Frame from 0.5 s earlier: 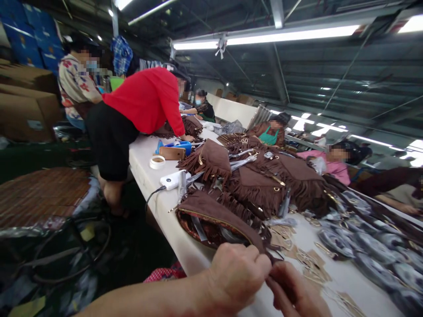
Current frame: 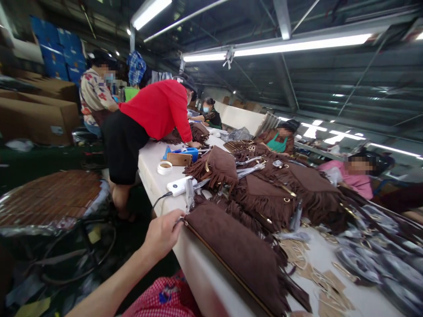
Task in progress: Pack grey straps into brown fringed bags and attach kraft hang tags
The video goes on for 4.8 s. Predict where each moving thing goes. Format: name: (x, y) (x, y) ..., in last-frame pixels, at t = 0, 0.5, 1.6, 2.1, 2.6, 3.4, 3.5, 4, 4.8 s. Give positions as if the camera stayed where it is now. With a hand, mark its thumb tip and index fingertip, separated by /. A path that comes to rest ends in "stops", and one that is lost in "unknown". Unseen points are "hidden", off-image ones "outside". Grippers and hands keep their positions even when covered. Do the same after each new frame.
brown fringed suede bag: (235, 255) (232, 244) (233, 231) stops
kraft hang tag with string: hidden hidden hidden (361, 260) (302, 239) (235, 243) (226, 243) (223, 246) (220, 250)
left hand: (180, 222)/(186, 220) (190, 230)/(195, 218) (225, 251)/(239, 237) (238, 247)/(245, 237) (269, 224)/(274, 231) (207, 216)/(207, 223) (180, 213)/(182, 219) (187, 230)/(194, 227) (200, 220)/(200, 220)

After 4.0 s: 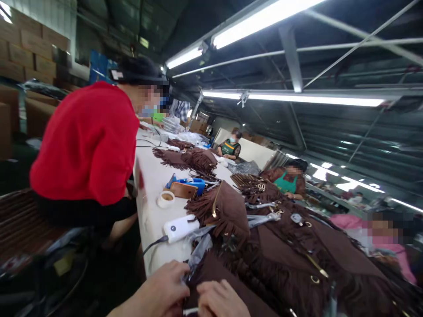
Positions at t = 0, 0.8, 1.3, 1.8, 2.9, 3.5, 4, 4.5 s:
left hand: (178, 310)/(189, 307) (198, 295)/(198, 295) (202, 284)/(205, 287) (203, 290)/(203, 298) (206, 292)/(209, 291) unknown

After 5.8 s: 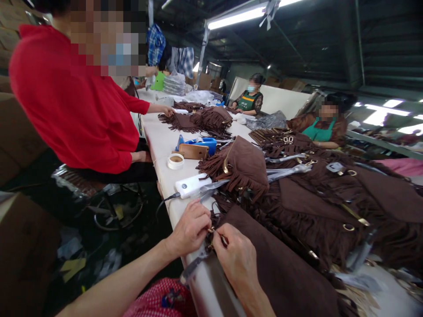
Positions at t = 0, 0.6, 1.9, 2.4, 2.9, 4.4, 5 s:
kraft hang tag with string: hidden hidden hidden (228, 268) (227, 271) (229, 273) (232, 276)
left hand: (204, 224)/(210, 232) (203, 225)/(215, 227) (205, 222)/(207, 230) (206, 218)/(207, 227) (203, 221)/(204, 231) (204, 220)/(206, 229) (211, 222)/(219, 228)
right hand: (222, 232)/(219, 243) (218, 231)/(214, 239) (220, 232)/(216, 240) (217, 223)/(212, 230) (215, 225)/(210, 227) (213, 225)/(208, 229) (220, 228)/(216, 235)

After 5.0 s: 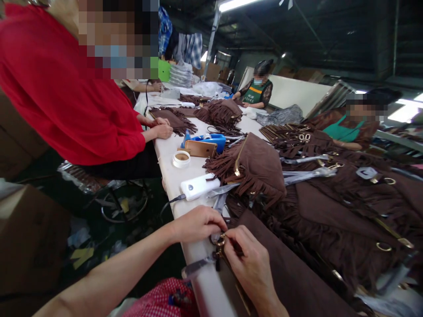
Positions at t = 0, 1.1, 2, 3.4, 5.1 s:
kraft hang tag with string: (243, 298) (243, 283) (233, 265) (229, 231) (201, 190)
left hand: (220, 230)/(228, 237) (215, 215)/(219, 220) (222, 230)/(222, 239) (213, 214)/(211, 211) (203, 190)/(198, 187)
right hand: (230, 238)/(225, 245) (236, 228)/(228, 229) (230, 225)/(228, 233) (246, 242)/(240, 248) (253, 279)/(243, 246)

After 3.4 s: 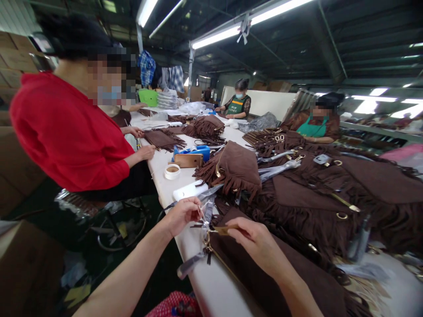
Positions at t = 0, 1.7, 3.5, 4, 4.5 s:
brown fringed suede bag: (278, 269) (269, 251) (230, 161) stops
kraft hang tag with string: (223, 231) (192, 195) (243, 210) stops
brown fringed suede bag: (370, 185) (370, 185) (388, 191) outside outside
left hand: (200, 211)/(199, 209) (188, 190)/(185, 189) unknown
right hand: (229, 230)/(226, 236) (245, 268)/(233, 239) (411, 166)/(395, 167) outside outside/(422, 237)

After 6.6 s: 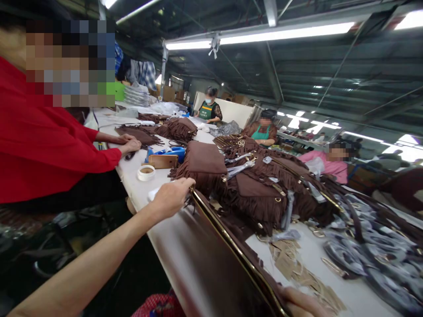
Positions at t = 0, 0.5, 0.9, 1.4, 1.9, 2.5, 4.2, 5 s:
brown fringed suede bag: (228, 260) (244, 263) (235, 247) (225, 237) (221, 231) stops
left hand: (184, 191)/(194, 187) (188, 237)/(190, 232) (210, 269)/(221, 264) (203, 250)/(206, 254) (200, 252)/(216, 261) outside outside outside

